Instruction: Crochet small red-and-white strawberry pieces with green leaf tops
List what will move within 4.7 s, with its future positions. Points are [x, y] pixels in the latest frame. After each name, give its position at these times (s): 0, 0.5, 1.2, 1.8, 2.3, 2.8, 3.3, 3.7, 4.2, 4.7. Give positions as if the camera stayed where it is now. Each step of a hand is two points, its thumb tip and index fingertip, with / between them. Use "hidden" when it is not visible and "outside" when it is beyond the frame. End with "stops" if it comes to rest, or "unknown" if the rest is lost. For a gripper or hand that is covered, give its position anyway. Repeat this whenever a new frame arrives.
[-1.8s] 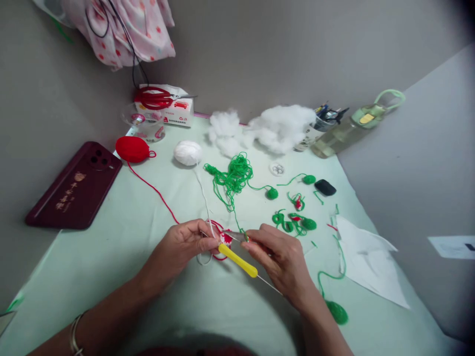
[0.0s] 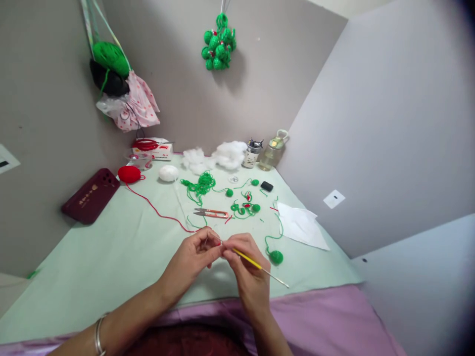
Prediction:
yellow-handled crochet hook: [248, 259] [280, 263] [247, 256] [223, 244] [229, 246] [241, 250] [246, 253] [233, 284] [254, 253] [262, 249]
red-and-white crochet piece: [221, 246] [263, 284] [229, 275] [212, 264] [218, 264] [227, 271] [221, 255] [221, 255] [222, 254] [218, 250]
green working yarn strand: [204, 218] [204, 218] [206, 218] [208, 218] [216, 232] [225, 234] [216, 232] [216, 244] [218, 235] [212, 230]
left hand: [230, 248]/[222, 251] [172, 207]/[165, 212] [166, 176]/[159, 181] [207, 228]/[202, 236] [206, 230]/[197, 239] [223, 236]/[231, 238] [220, 234]/[221, 228] [225, 246]/[226, 223] [225, 245]/[226, 225] [220, 243]/[219, 218]
right hand: [225, 248]/[221, 246] [270, 273]/[272, 278] [230, 263]/[231, 264] [206, 249]/[204, 236] [214, 248]/[211, 252] [221, 256]/[219, 258] [224, 245]/[221, 241] [228, 255]/[221, 243] [234, 246]/[228, 241] [244, 244]/[238, 243]

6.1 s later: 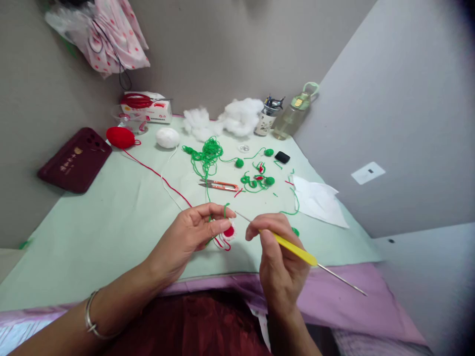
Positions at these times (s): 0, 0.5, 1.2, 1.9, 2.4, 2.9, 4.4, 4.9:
yellow-handled crochet hook: [293, 249] [289, 255] [275, 271] [279, 245] [278, 256] [296, 243] [281, 249] [263, 258]
green working yarn strand: [225, 210] [220, 209] [220, 210] [229, 214] [228, 213] [221, 210] [223, 213] [216, 203]
left hand: [236, 220]/[232, 220] [235, 217]/[229, 220] [233, 221]/[225, 223] [238, 224]/[242, 216] [242, 228]/[244, 213] [235, 227]/[230, 219] [238, 225]/[234, 222] [239, 227]/[219, 185]
right hand: [263, 229]/[252, 228] [259, 238]/[247, 241] [247, 245]/[235, 240] [254, 234]/[243, 225] [250, 235]/[238, 227] [270, 228]/[257, 224] [251, 235]/[239, 232] [241, 234]/[230, 224]

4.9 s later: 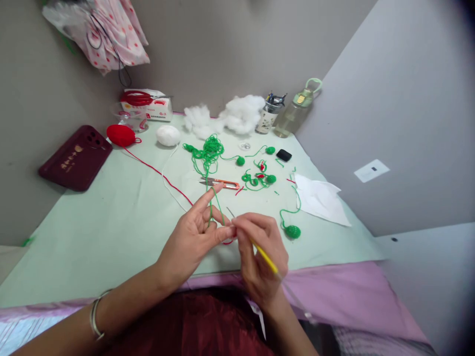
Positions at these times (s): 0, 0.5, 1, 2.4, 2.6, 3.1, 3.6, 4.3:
yellow-handled crochet hook: [264, 256] [268, 235] [259, 247] [267, 222] [268, 224] [279, 218] [266, 224] [264, 232]
red-and-white crochet piece: [231, 231] [235, 233] [228, 234] [248, 234] [249, 239] [258, 232] [234, 232] [233, 228]
green working yarn strand: [217, 201] [220, 202] [216, 200] [230, 214] [228, 217] [222, 213] [216, 205] [210, 202]
left hand: [240, 225]/[220, 182] [231, 217]/[234, 194] [232, 224]/[223, 191] [246, 248]/[244, 209] [241, 256]/[244, 213] [234, 245]/[234, 205] [237, 224]/[233, 199] [233, 225]/[225, 194]
right hand: [242, 233]/[231, 222] [239, 225]/[239, 219] [233, 226]/[221, 219] [249, 220]/[249, 217] [248, 226]/[249, 223] [258, 219]/[261, 218] [238, 224]/[240, 220] [235, 224]/[243, 223]

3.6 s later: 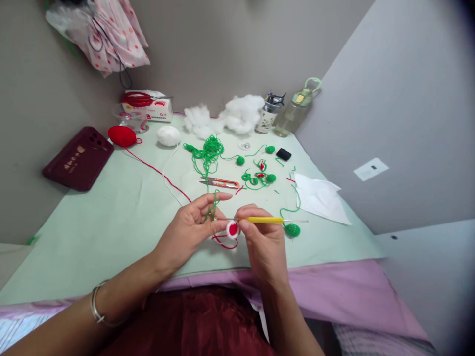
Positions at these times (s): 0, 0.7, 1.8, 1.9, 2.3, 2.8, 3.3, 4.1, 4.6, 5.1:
yellow-handled crochet hook: [264, 221] [262, 229] [256, 262] [247, 266] [246, 266] [261, 256] [247, 259] [280, 230] [285, 228] [276, 231]
red-and-white crochet piece: [233, 229] [232, 225] [230, 221] [231, 222] [231, 223] [232, 223] [232, 226] [226, 224] [225, 223] [227, 229]
green working yarn strand: [216, 203] [210, 200] [227, 200] [227, 201] [228, 204] [225, 201] [232, 205] [223, 201] [224, 201] [229, 206]
left hand: [236, 221]/[232, 197] [233, 222]/[225, 192] [235, 215]/[236, 193] [230, 212]/[234, 195] [239, 218]/[237, 197] [238, 216]/[233, 193] [239, 220]/[239, 199] [233, 215]/[233, 194] [232, 214]/[232, 193] [238, 223]/[238, 199]
right hand: [237, 221]/[239, 218] [234, 221]/[242, 220] [238, 231]/[229, 222] [236, 235]/[229, 224] [234, 235]/[231, 223] [239, 234]/[231, 223] [234, 236]/[227, 227] [268, 226]/[257, 217] [277, 222]/[265, 221] [254, 226]/[251, 219]

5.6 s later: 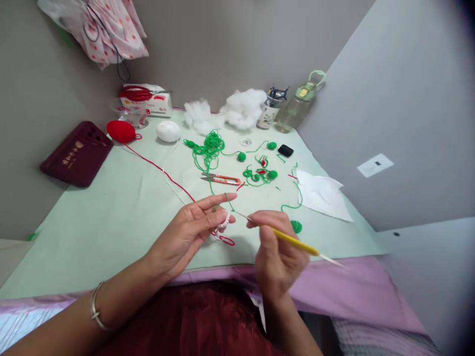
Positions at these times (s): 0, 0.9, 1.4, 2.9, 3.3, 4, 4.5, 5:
yellow-handled crochet hook: [292, 241] [289, 220] [274, 270] [282, 229] [286, 218] [291, 231] [287, 214] [290, 232]
red-and-white crochet piece: [223, 220] [228, 227] [229, 225] [231, 228] [228, 228] [238, 225] [249, 232] [230, 228]
green working yarn strand: [228, 200] [228, 202] [228, 202] [226, 202] [225, 204] [227, 203] [237, 207] [230, 205]
left hand: [235, 211]/[238, 197] [233, 214]/[238, 198] [238, 220]/[237, 195] [239, 221]/[240, 195] [233, 215]/[238, 200] [230, 207]/[240, 196] [249, 233]/[257, 204] [225, 210]/[246, 202]
right hand: [260, 224]/[250, 218] [266, 216]/[252, 221] [241, 238]/[232, 224] [251, 220]/[244, 218] [265, 216]/[254, 218] [261, 221]/[248, 223] [271, 214]/[259, 223] [257, 225]/[243, 230]

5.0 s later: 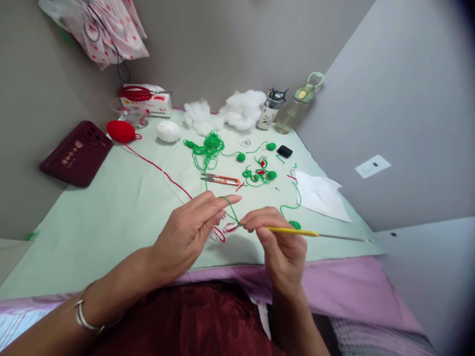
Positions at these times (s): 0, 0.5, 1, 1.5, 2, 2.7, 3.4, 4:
yellow-handled crochet hook: [289, 231] [281, 242] [284, 245] [277, 261] [289, 243] [294, 231] [290, 219] [271, 269]
red-and-white crochet piece: [231, 227] [226, 224] [233, 217] [230, 219] [224, 223] [223, 223] [229, 226] [229, 223]
green working yarn strand: [230, 205] [218, 198] [226, 197] [223, 200] stops
left hand: [225, 210]/[246, 202] [222, 197]/[234, 188] [232, 221]/[240, 191] [231, 218]/[244, 197] [232, 210]/[235, 195] [237, 216]/[241, 201] [232, 215]/[239, 201] [242, 222]/[239, 196]
right hand: [257, 225]/[243, 230] [243, 229]/[233, 230] [252, 224]/[240, 223] [246, 231]/[234, 227] [257, 228]/[245, 222] [257, 219]/[246, 215] [266, 216]/[252, 218] [242, 235]/[231, 223]

